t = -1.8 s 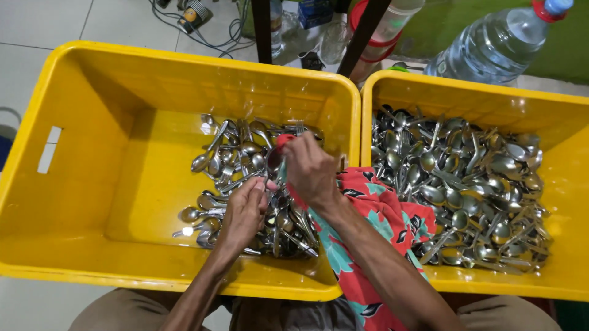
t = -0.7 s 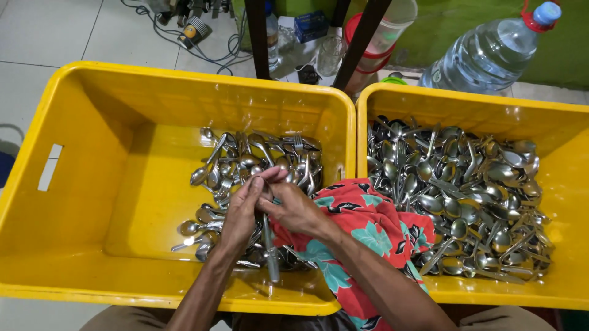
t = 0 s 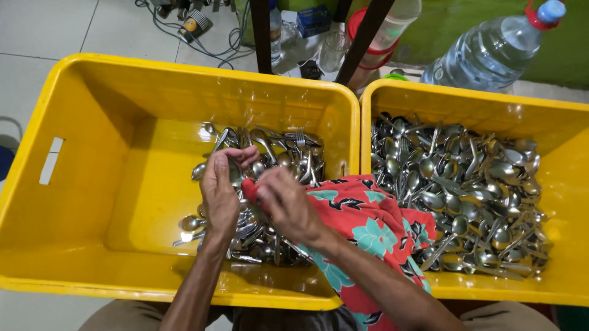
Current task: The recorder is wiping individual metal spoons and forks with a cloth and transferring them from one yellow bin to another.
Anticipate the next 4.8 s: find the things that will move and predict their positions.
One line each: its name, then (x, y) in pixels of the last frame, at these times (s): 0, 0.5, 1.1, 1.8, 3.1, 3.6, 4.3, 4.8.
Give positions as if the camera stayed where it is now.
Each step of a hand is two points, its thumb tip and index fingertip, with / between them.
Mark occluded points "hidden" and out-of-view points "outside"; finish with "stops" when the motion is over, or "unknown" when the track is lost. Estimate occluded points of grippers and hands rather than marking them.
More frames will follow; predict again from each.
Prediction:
red floral cloth: (366, 234) (358, 241) (358, 238) (375, 240) (383, 251) (397, 319) outside (438, 325)
metal spoon: (236, 177) (238, 180) (211, 167) (267, 188) hidden hidden hidden hidden
left hand: (222, 158)/(246, 159) (217, 156)/(232, 155) (221, 169)/(239, 162) (261, 203)/(270, 190) (334, 126)/(309, 85) (337, 294)/(349, 288) outside/(495, 261) outside
right hand: (261, 194)/(258, 202) (261, 197)/(252, 197) (261, 201)/(249, 200) (285, 163)/(280, 167) (291, 241)/(288, 232) (436, 307)/(429, 293) outside outside/(474, 293)

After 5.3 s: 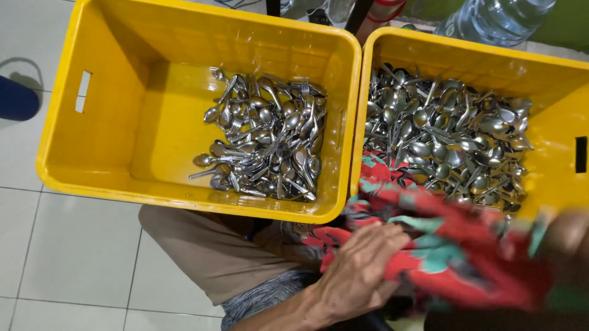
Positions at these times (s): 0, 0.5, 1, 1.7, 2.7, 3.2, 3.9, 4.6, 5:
red floral cloth: (437, 244) (376, 185) (386, 181) (383, 179) (380, 183) (382, 189) (377, 186) stops
metal spoon: hidden hidden hidden (197, 158) (259, 128) (268, 144) (281, 147) (283, 155) (282, 147)
left hand: (398, 277)/(403, 237) (275, 151)/(271, 151) (277, 140)/(270, 141) (190, 150)/(193, 154) (255, 163)/(259, 143) (264, 170)/(272, 162) (278, 169)/(284, 182) (280, 173)/(286, 184) (275, 169)/(284, 181)
right hand: (444, 240)/(440, 222) (351, 116)/(343, 105) (355, 118)/(347, 110) (355, 116)/(346, 109) (351, 116)/(344, 111) (308, 135)/(306, 128) (284, 151)/(288, 151) (286, 146)/(290, 148) (293, 136)/(294, 136)

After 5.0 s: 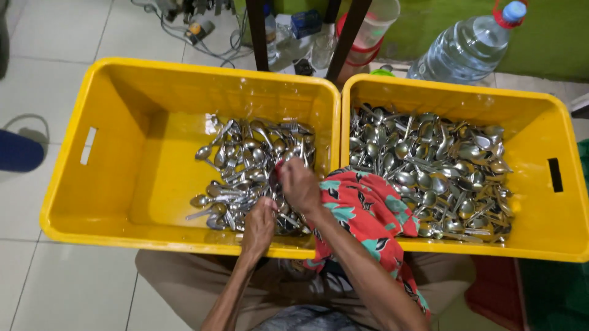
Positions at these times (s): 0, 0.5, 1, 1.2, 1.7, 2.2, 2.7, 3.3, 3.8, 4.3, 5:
metal spoon: (273, 182) (270, 192) (273, 192) (274, 191) (275, 186) (275, 188) (270, 184) (269, 192) (263, 183) (280, 177) (314, 193)
left hand: (268, 203)/(276, 214) (266, 203)/(276, 211) (272, 207)/(279, 217) (272, 207)/(279, 218) (274, 204)/(282, 216) (271, 202)/(279, 214) (267, 200)/(275, 204) (270, 209)/(278, 205) (260, 202)/(270, 203) (284, 197)/(288, 196) (300, 202)/(289, 196)
right hand: (283, 172)/(284, 172) (273, 186)/(274, 177) (284, 178)/(284, 180) (279, 185)/(280, 186) (284, 182)/(285, 186) (287, 165)/(289, 168) (282, 177)/(278, 176) (275, 184)/(273, 183) (297, 161)/(297, 163) (307, 175)/(303, 180) (305, 191)/(308, 183)

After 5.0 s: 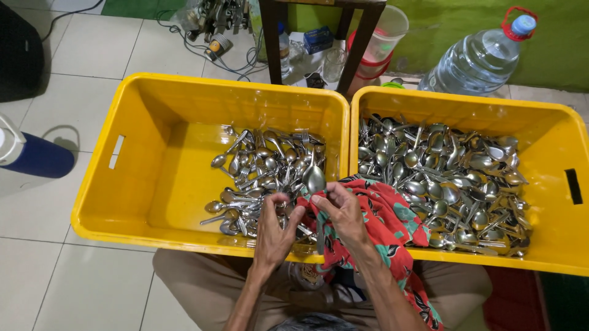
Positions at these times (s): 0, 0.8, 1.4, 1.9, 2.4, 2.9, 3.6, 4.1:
red floral cloth: (373, 222) (352, 229) (342, 235) (353, 230) (351, 237) (368, 228) (343, 225) (354, 220)
metal spoon: (318, 198) (314, 186) (312, 193) (289, 243) (310, 200) (301, 188) (281, 185) (273, 197)
left hand: (304, 206)/(294, 201) (307, 204)/(313, 218) (282, 211)/(288, 210) (275, 210)/(275, 204) (288, 221)/(298, 221) (301, 215)/(304, 210) (289, 196)/(297, 197) (272, 201)/(282, 194)
right hand: (309, 196)/(312, 188) (313, 159)/(319, 168) (309, 181)/(313, 180) (295, 280)/(290, 269) (316, 181)/(317, 183) (291, 185)/(295, 194) (319, 201)/(310, 203) (317, 190)/(320, 173)

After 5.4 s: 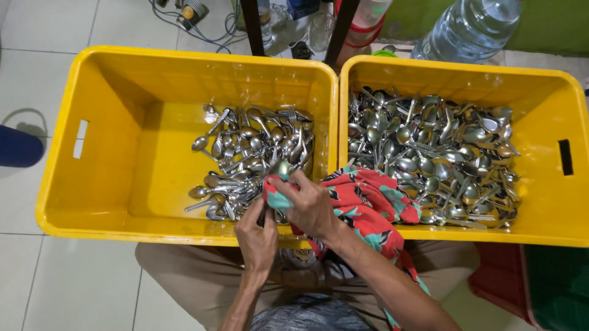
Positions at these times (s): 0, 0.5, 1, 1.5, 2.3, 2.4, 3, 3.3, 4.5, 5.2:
red floral cloth: (359, 207) (367, 212) (361, 211) (365, 220) (367, 222) (370, 221) (363, 219) (358, 212) (359, 212) (364, 215)
metal spoon: (279, 179) (284, 180) (278, 187) (264, 145) hidden hidden hidden hidden hidden hidden
metal fork: hidden hidden hidden hidden hidden (237, 137) (232, 173) (261, 181) (255, 170) (248, 178)
left hand: (276, 211)/(273, 193) (286, 214)/(284, 194) (267, 160)/(284, 161) (234, 120)/(252, 118) (247, 150)/(243, 153) (241, 148)/(239, 153) (212, 148)/(212, 150) (246, 153)/(245, 163) (247, 154)/(247, 164) (224, 145)/(226, 154)
right hand: (287, 190)/(273, 176) (288, 180)/(286, 183) (281, 192)/(289, 210) (278, 207)/(287, 218) (290, 223)/(294, 224) (292, 222)/(296, 223) (292, 175)/(294, 173) (271, 181)/(275, 173) (271, 185)/(274, 202) (289, 180)/(283, 193)

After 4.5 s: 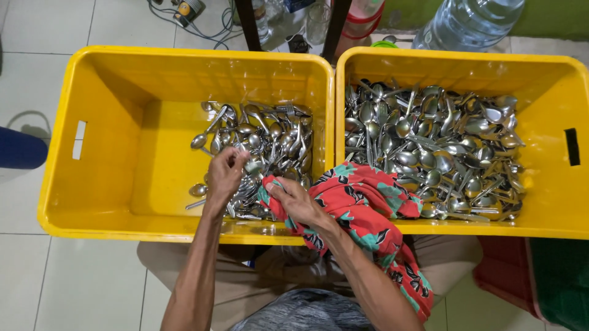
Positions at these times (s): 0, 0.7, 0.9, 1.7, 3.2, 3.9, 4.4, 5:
metal fork: (255, 169) (247, 178) (265, 184) (256, 168) (316, 110) (265, 166) (269, 188) (269, 182)
left hand: (247, 153)/(247, 163) (222, 145)/(224, 154) (245, 149)/(244, 158) (253, 147)/(254, 157) (300, 226)/(297, 206) (258, 182)/(271, 179) (261, 200)/(275, 207) (259, 202)/(272, 207)
right hand: (270, 184)/(275, 201) (289, 178)/(283, 192) (274, 176)/(277, 191) (267, 189)/(266, 203) (313, 152)/(307, 165) (302, 173)/(297, 166) (274, 173)/(271, 173) (287, 158)/(285, 158)

